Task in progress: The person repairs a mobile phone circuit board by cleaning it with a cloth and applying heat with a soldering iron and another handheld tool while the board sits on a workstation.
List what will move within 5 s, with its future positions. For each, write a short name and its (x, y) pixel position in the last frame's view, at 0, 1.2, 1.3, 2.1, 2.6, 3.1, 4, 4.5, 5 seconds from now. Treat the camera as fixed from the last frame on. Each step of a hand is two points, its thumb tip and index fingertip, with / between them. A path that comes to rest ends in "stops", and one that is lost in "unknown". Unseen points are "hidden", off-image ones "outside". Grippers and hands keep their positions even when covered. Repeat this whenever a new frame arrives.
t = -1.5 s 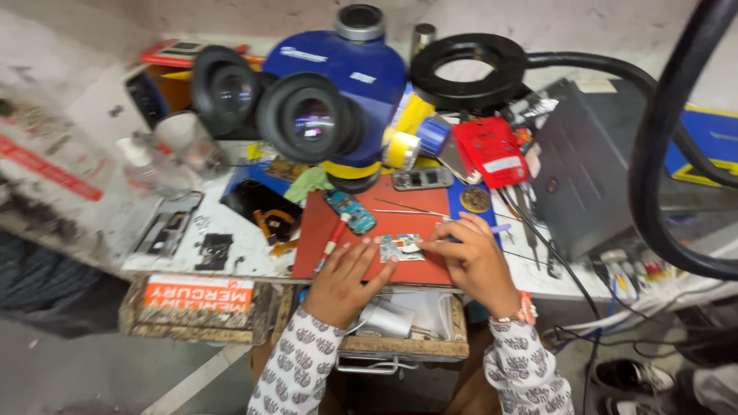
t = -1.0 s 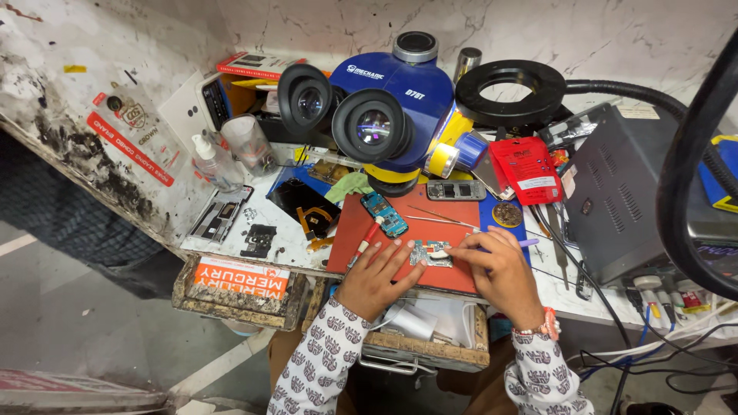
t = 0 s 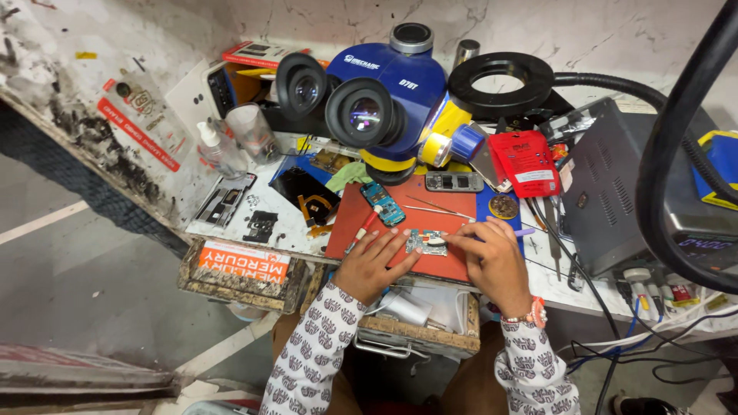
purple and white toothbrush: (482, 235) (479, 241) (478, 239) (477, 242) (488, 219) (478, 219) stops
right hand: (466, 247)/(447, 237) (454, 249)/(444, 240) (456, 246)/(446, 238) (466, 249)/(448, 243) (486, 221)/(472, 205) (641, 259)/(644, 235) unknown

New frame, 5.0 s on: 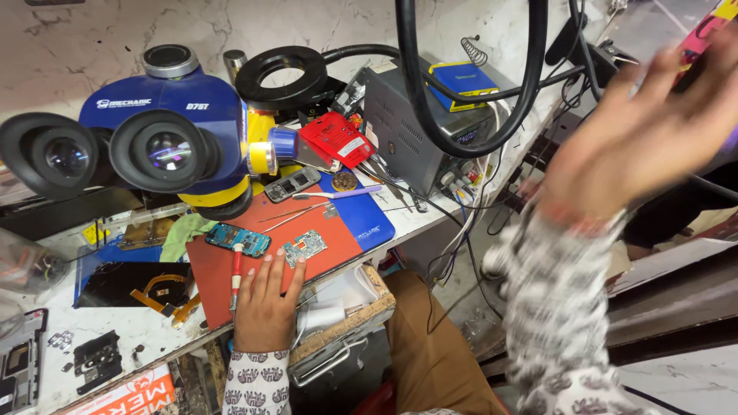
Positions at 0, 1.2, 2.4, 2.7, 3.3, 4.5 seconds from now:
purple soldering iron: hidden (371, 220) (374, 221) (378, 220) (379, 214) (369, 241)
left hand: (288, 288)/(300, 259) (294, 291)/(304, 263) (298, 291)/(309, 264) (299, 289)/(307, 265) (302, 272)/(285, 241) (321, 286)/(301, 266)
right hand: outside (364, 225)/(357, 218) (367, 222)/(361, 217) (371, 221)/(369, 221) (376, 213)/(368, 210) (364, 245)/(354, 239)

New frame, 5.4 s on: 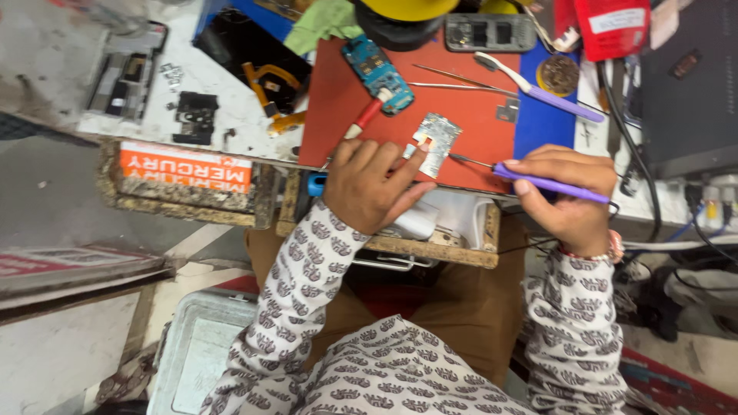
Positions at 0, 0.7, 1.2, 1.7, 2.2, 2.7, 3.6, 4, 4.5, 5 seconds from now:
clear flux syringe: hidden hidden hidden hidden (226, 134) (390, 179) (385, 185) stops
left hand: (428, 186)/(423, 148) outside outside outside (226, 144)/(202, 125) (382, 185)/(380, 166) (379, 192)/(371, 176) stops
right hand: (518, 177)/(512, 161) (522, 174)/(515, 162) (533, 185)/(526, 166) (519, 182)/(510, 165) (536, 180)/(528, 163) (527, 183)/(522, 167) (518, 183)/(512, 167) (516, 184)/(509, 167) stops

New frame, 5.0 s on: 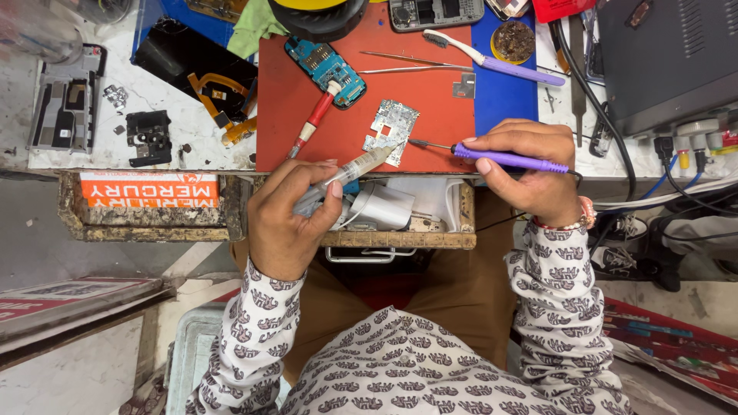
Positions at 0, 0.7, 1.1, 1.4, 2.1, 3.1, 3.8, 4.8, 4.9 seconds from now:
purple soldering iron: (490, 156) (490, 156) (490, 156) (491, 156) (505, 156) (502, 147) (499, 153) stops
clear flux syringe: (345, 176) (344, 176) (344, 176) (343, 176) (346, 176) (276, 173) (250, 148) (346, 160) (345, 163)
left hand: (335, 181)/(328, 172) (337, 181)/(328, 173) (337, 180)/(326, 172) (337, 181)/(326, 172) (334, 183)/(330, 167) (277, 198)/(252, 177) (260, 166)/(229, 158) (326, 178)/(330, 152) (323, 182)/(331, 156)
right hand: (478, 158)/(472, 140) (479, 158)/(472, 141) (479, 158)/(472, 140) (479, 158)/(472, 140) (491, 161)/(482, 144) (492, 150)/(482, 133) stops

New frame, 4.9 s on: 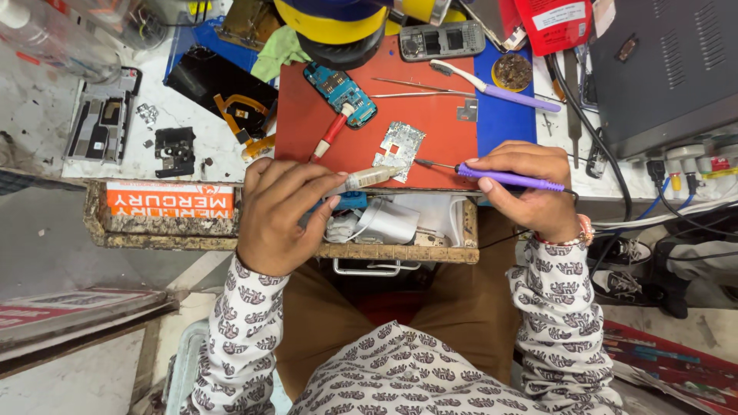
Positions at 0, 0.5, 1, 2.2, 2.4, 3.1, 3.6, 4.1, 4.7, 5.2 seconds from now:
clear flux syringe: (353, 181) (351, 173) (348, 172) (257, 100) (258, 100) hidden hidden hidden hidden hidden
left hand: (332, 198)/(341, 175) (322, 191)/(343, 169) (320, 191)/(339, 168) (258, 119)/(240, 94) (254, 123)/(239, 96) (311, 62)/(297, 32) (377, 198)/(364, 158) (377, 194)/(372, 158) (399, 192)/(370, 174) (394, 191)/(384, 160)

